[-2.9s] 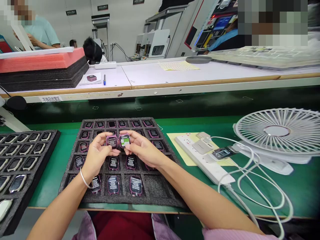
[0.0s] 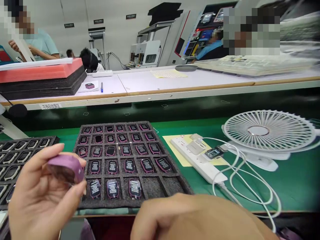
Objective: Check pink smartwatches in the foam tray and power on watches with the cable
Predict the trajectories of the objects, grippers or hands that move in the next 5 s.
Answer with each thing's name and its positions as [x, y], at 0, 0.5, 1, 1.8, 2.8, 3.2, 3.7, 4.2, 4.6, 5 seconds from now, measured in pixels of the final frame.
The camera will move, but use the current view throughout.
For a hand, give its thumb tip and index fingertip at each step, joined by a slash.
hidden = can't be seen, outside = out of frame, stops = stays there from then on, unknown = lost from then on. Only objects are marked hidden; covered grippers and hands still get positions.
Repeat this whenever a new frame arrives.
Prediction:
pink smartwatch: [66, 168] [104, 145] [108, 149] [109, 150] [108, 149] [108, 149] [108, 149] [108, 150] [111, 153] [112, 152]
pink smartwatch: hidden [122, 143] [123, 147] [122, 148] [122, 148] [122, 148] [122, 148] [121, 149] [124, 150] [124, 149]
left hand: [85, 184]/[58, 147] [112, 153]/[104, 137] [110, 153]/[105, 138] [112, 157]/[108, 140] [110, 155]/[106, 139] [111, 156]/[108, 140] [111, 156]/[107, 140] [114, 155]/[108, 143] [111, 155]/[110, 143] [111, 156]/[111, 143]

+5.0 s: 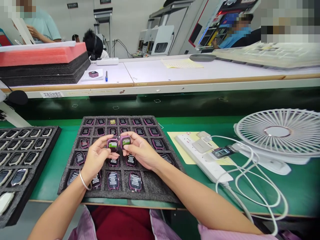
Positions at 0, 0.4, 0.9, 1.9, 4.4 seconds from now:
pink smartwatch: [113, 145] [110, 129] [101, 53] [110, 102] [88, 168]
pink smartwatch: [126, 142] [121, 132] hidden hidden [197, 210]
left hand: [112, 149]/[112, 135] [106, 136]/[109, 120] [110, 57]/[97, 18] [119, 113]/[110, 85] [61, 196]/[77, 165]
right hand: [123, 147]/[121, 136] [124, 121]/[118, 121] [128, 34]/[125, 17] [133, 112]/[128, 87] unknown

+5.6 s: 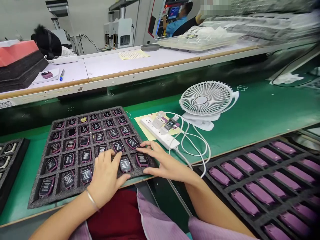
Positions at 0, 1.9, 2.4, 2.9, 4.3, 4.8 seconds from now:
pink smartwatch: [125, 164] outside outside hidden hidden hidden
pink smartwatch: [142, 159] outside outside hidden hidden hidden
black foam tray of pink watches: [91, 150] outside outside hidden hidden hidden
black foam tray of pink watches: [267, 190] [267, 190] [267, 190] [267, 190] hidden [147, 147]
right hand: [144, 169]/[135, 150] outside/[2, 176] [1, 190]/[10, 170] [190, 201]/[189, 180] unknown

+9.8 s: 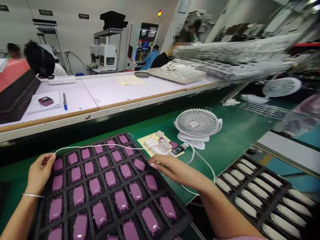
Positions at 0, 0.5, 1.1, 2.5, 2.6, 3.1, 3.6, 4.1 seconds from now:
white charging cable: [98, 145] [110, 138] [113, 140] [113, 142] [111, 142] [121, 153] [103, 138] [100, 142]
white charging cable: [193, 166] [195, 154] [203, 157] [202, 158] [198, 157] [154, 151] [184, 156] [181, 157]
left hand: [59, 154]/[57, 155] [57, 159]/[58, 160] [61, 171]/[63, 165] [64, 160]/[65, 164] [64, 160]/[65, 164] [58, 153]/[58, 157] [77, 166]/[77, 167] [75, 156]/[76, 154]

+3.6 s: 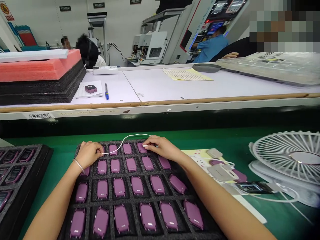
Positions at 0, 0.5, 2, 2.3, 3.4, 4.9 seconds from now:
white charging cable: [133, 135] [128, 139] [143, 137] [140, 137] [147, 133] [143, 140]
white charging cable: [265, 199] [260, 198] [264, 199] [262, 199] [274, 200] [272, 204]
left hand: [102, 154]/[102, 155] [102, 145]/[102, 143] [102, 144]/[103, 149] [102, 144]/[102, 148] [113, 142]/[113, 144] [90, 164]/[91, 166]
right hand: [143, 147]/[142, 149] [142, 144]/[139, 142] [128, 151]/[125, 150] [129, 150]/[125, 147] [126, 142]/[125, 146] [172, 155]/[165, 155]

